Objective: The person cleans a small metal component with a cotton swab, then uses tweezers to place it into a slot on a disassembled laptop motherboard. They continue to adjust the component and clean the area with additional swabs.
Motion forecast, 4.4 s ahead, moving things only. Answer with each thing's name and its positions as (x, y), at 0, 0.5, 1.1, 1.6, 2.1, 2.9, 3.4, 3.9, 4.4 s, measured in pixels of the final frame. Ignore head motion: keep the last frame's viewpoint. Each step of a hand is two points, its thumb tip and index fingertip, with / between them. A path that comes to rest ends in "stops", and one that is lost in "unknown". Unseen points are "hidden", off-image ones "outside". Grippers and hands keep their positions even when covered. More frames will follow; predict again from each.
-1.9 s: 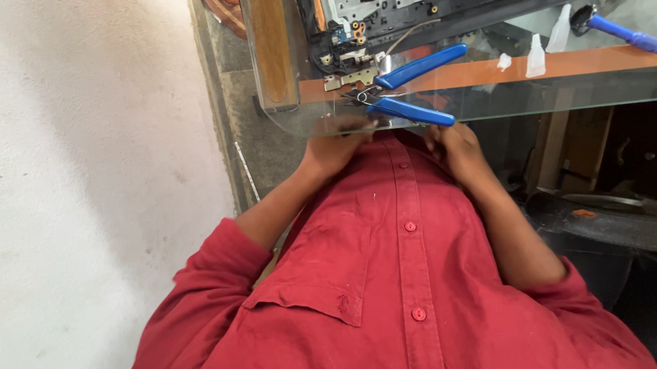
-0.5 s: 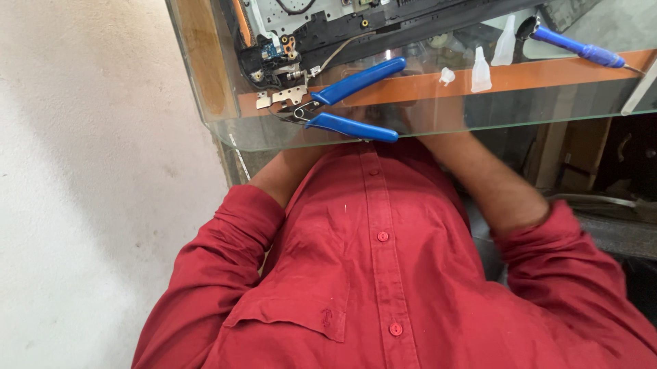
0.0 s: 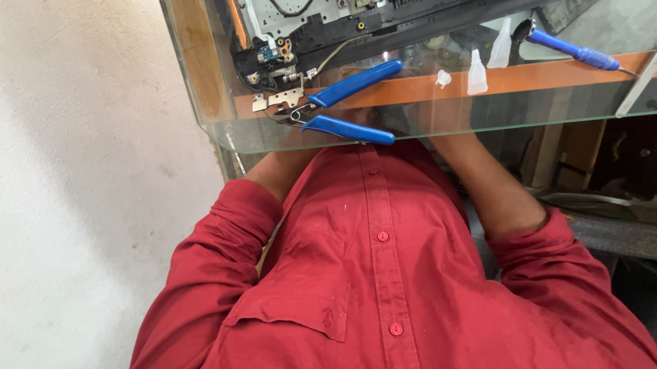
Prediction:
left hand: (371, 81)/(388, 79) (381, 88)/(396, 84) (391, 97)/(403, 92) (390, 96)/(400, 87) (362, 98)/(367, 86) (364, 117)/(368, 111) (369, 132)/(375, 126) (361, 124)/(358, 119) (338, 107)/(331, 97)
right hand: (393, 68)/(396, 59) (376, 80)/(383, 59) (389, 77)/(402, 58) (394, 79)/(411, 61) (391, 85)/(388, 86) (365, 123)/(369, 105) (354, 131)/(369, 98) (349, 116)/(371, 95) (368, 103)/(390, 74)

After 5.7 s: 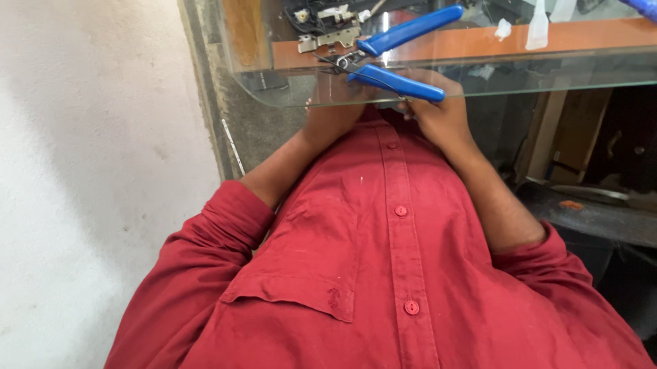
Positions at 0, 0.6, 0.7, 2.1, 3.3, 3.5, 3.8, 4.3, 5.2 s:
small metal component: hidden hidden hidden hidden (419, 178) (444, 161) (464, 126) outside outside
left hand: (392, 77)/(398, 54) (384, 97)/(387, 86) (385, 104)/(386, 93) (329, 179)/(322, 167) (416, 209)/(428, 193) (443, 188)/(454, 169) (458, 142)/(467, 130) outside outside
right hand: (398, 79)/(389, 63) (386, 96)/(383, 93) (387, 101)/(380, 104) (353, 192)/(356, 168) (423, 192)/(416, 184) (445, 173)/(442, 169) (470, 144)/(468, 134) outside outside

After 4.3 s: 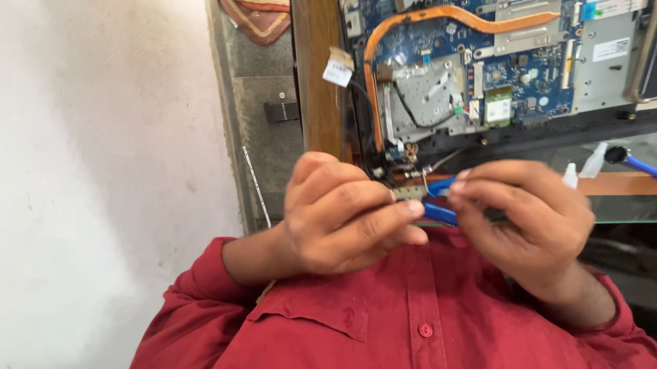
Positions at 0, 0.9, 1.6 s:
small metal component: (451, 192) (390, 124) (391, 147)
left hand: (421, 230)/(415, 203) (374, 160)/(370, 102) (359, 131)/(376, 112)
right hand: (452, 196)/(462, 188) (409, 138)/(399, 114) (403, 151)/(407, 135)

